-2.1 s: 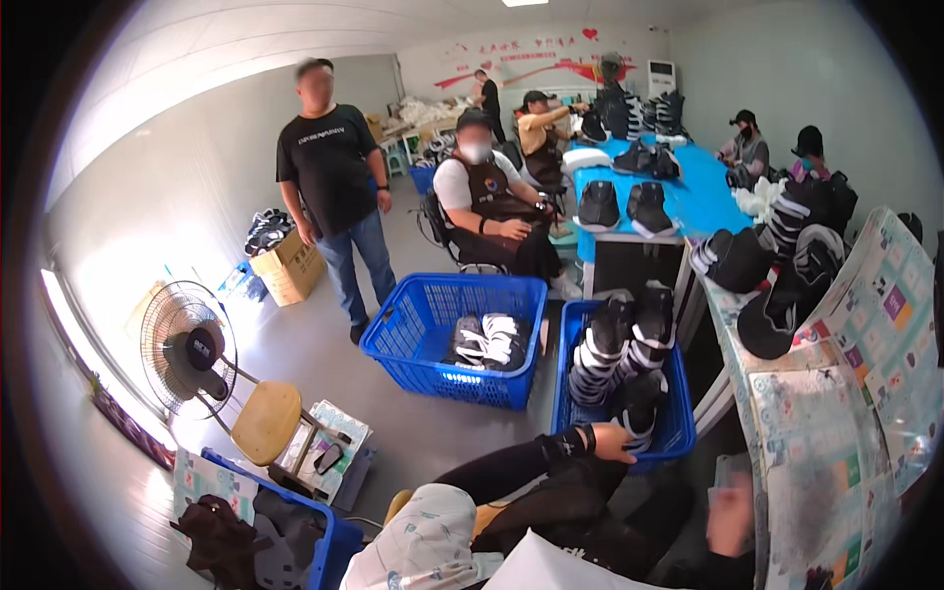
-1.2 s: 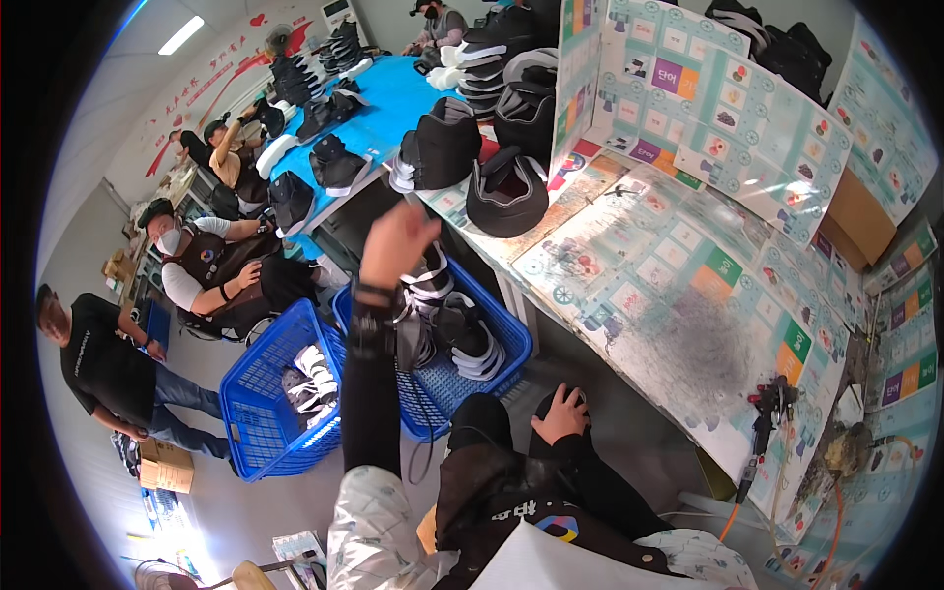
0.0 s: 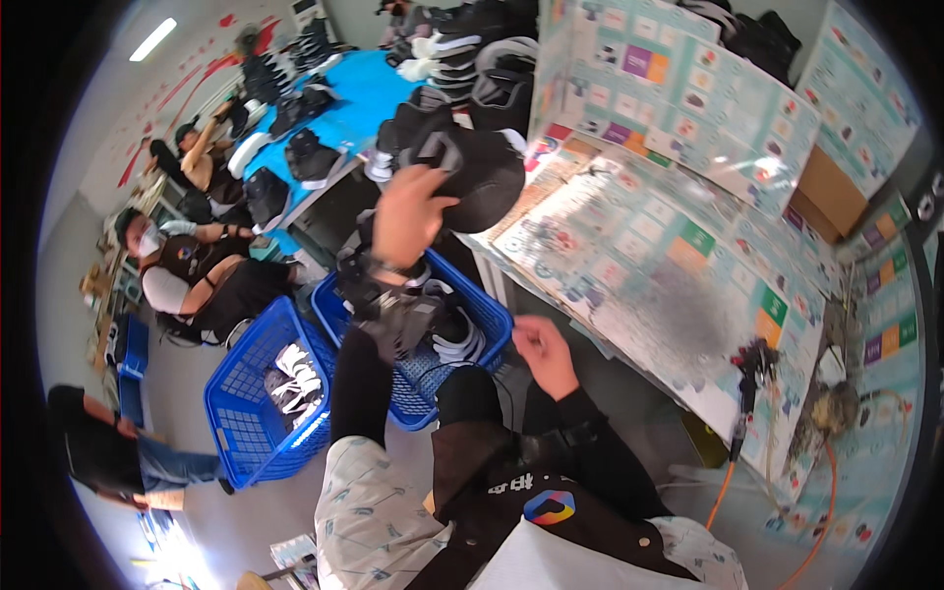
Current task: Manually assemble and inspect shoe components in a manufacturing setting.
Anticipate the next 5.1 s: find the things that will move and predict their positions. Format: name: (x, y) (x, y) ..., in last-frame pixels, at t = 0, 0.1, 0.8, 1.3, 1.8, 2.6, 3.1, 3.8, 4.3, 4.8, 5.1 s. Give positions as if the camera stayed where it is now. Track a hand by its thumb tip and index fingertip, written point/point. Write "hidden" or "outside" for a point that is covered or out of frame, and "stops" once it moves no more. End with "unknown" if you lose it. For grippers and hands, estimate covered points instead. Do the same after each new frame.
black shoe upper with gray lining: (472, 177) (450, 193) (660, 275) (638, 281) (548, 257) (451, 381) (470, 389) (463, 394) (457, 398) (448, 401) (448, 400)
black shoe upper with gray trim: hidden hidden (446, 145) (494, 180) (466, 185) stops
left hand: (448, 196)/(441, 174) (415, 222)/(396, 204) (429, 162)/(436, 144) (502, 207)/(507, 200) (455, 295)/(431, 236) (394, 377)/(383, 352) (418, 384)/(413, 361) (419, 383)/(414, 367) (413, 388)/(409, 368) stops
right hand: (516, 334)/(519, 318) (520, 283)/(519, 266) (684, 359)/(684, 346) (679, 339)/(667, 315) (567, 298)/(550, 271) (449, 363)/(440, 334) (486, 371)/(480, 345) (477, 374)/(473, 351) (471, 380)/(465, 355) unknown

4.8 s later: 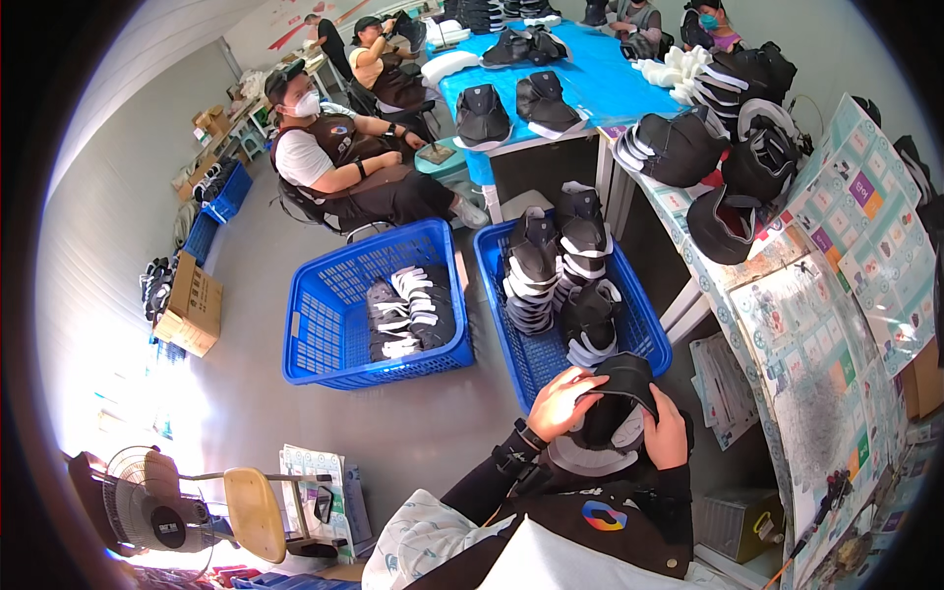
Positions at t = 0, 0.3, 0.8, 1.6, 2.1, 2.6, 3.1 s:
black shoe upper with gray lining: (608, 412) (609, 411) (611, 413) (615, 416) (611, 416) (622, 425) (610, 424)

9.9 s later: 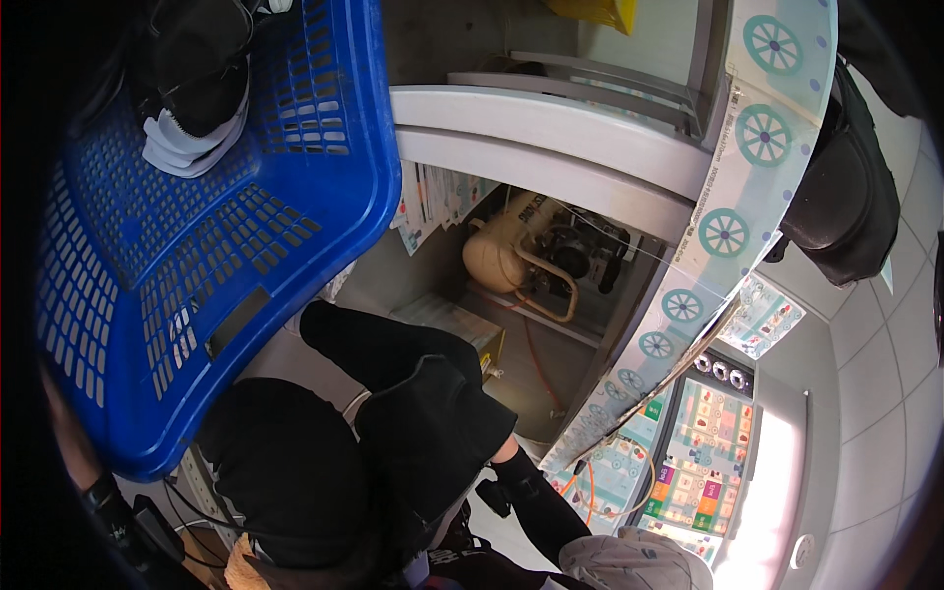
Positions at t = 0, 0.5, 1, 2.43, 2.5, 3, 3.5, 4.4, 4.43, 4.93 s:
black shoe upper with gray lining: (428, 450) (409, 421) (471, 508) outside outside outside outside outside outside (565, 534)
right hand: (459, 421)/(460, 421) (444, 406)/(442, 413) (536, 465)/(529, 454) (660, 584)/(684, 565) (657, 580)/(683, 547) (757, 450)/(771, 423) (693, 538)/(690, 543) outside outside (587, 472)/(636, 465)

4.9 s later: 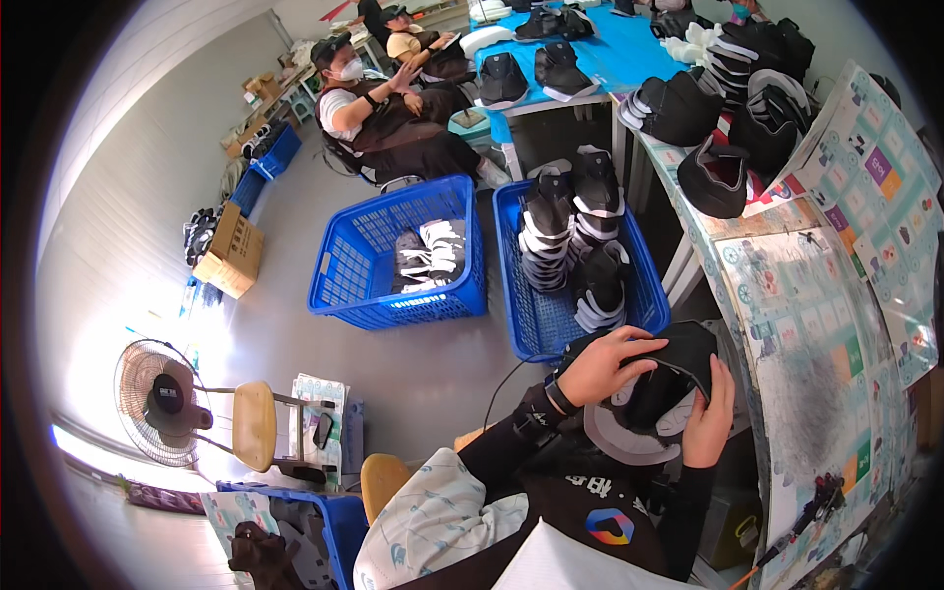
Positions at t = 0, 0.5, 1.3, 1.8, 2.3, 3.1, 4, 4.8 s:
black shoe upper with gray lining: (656, 391) (653, 420) (645, 432) (648, 437) (586, 401) (583, 385) stops
left hand: (651, 365)/(663, 336) (655, 380)/(665, 361) (647, 381)/(649, 375) (645, 384)/(654, 376) (585, 352)/(589, 345) (550, 337)/(550, 335) stops
right hand: (703, 389)/(715, 352) (704, 408)/(717, 375) (809, 473)/(822, 445) (807, 451)/(818, 416) (630, 143)/(654, 92) (645, 241)/(607, 248) (610, 350)/(611, 335) (609, 356)/(617, 333)

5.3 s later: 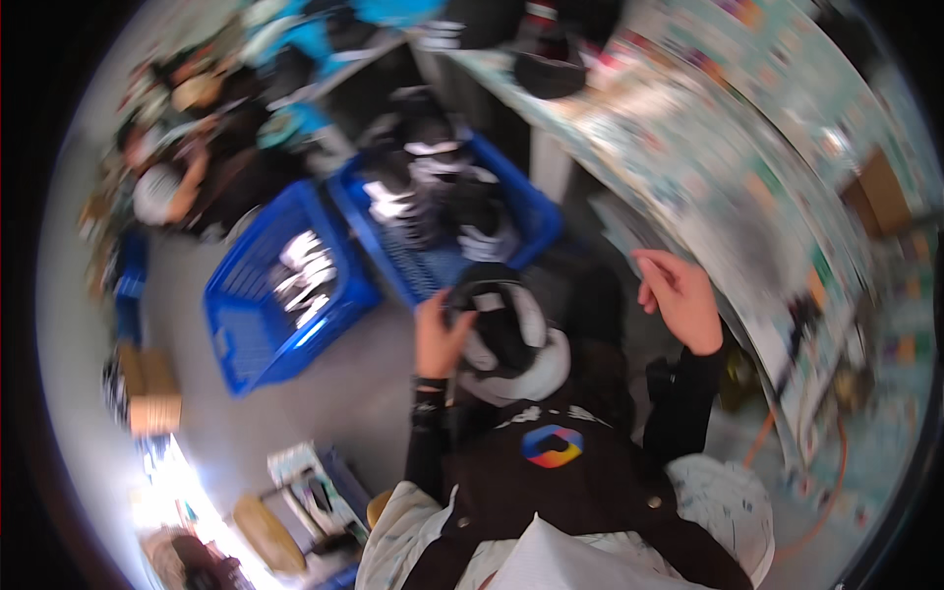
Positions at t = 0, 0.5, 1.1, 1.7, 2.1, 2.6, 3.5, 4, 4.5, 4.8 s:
black shoe upper with gray lining: (506, 333) (517, 331) (505, 336) (541, 332) (541, 332) (541, 332) (541, 332) (541, 332) (547, 296) (552, 316)
left hand: (469, 311)/(445, 288) (475, 305)/(468, 286) (476, 310)/(457, 283) (511, 346)/(464, 278) (396, 359)/(350, 342) (406, 345)/(362, 323) (428, 332)/(414, 290) (399, 309)/(414, 279) (532, 288)/(517, 256) (541, 302)/(539, 269)
right hand: (645, 259)/(638, 250) (771, 276)/(809, 243) (735, 261)/(744, 143) (523, 297)/(493, 266) (612, 250)/(633, 185) (683, 171)/(723, 148) (677, 220)/(668, 149) (573, 274)/(560, 240) (567, 284)/(565, 257) (575, 300)/(573, 271)

